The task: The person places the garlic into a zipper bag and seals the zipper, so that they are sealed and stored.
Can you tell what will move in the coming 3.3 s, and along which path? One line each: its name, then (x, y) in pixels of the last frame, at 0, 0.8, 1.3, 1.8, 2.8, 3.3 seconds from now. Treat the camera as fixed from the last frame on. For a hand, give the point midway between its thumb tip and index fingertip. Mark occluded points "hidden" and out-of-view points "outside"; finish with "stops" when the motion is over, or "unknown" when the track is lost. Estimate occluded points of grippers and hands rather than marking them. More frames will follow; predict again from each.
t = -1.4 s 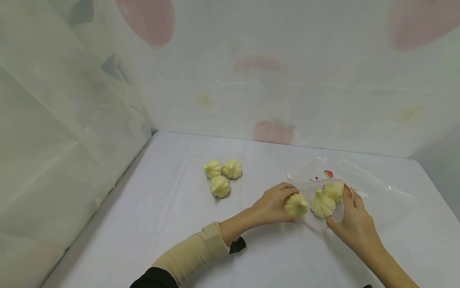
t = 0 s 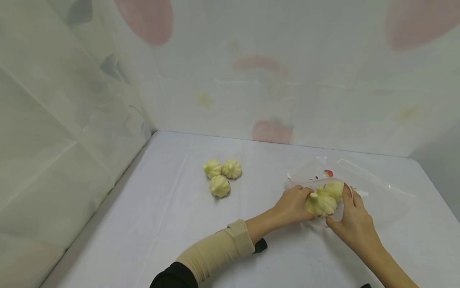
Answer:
clear plastic zipper bag: (346, 194) (349, 194) (354, 194) (355, 195) stops
pale garlic bulb: (315, 203) (317, 206) (318, 201) (320, 198) (320, 195) (319, 194)
left hand: (311, 207) (312, 209) (309, 204) (311, 195) (321, 200) (313, 202)

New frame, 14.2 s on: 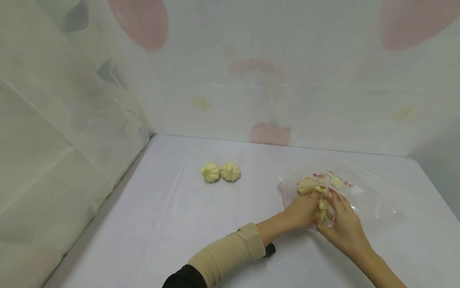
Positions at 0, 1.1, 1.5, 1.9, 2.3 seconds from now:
left hand: (315, 210) (309, 211) (301, 212) (297, 222) (276, 213)

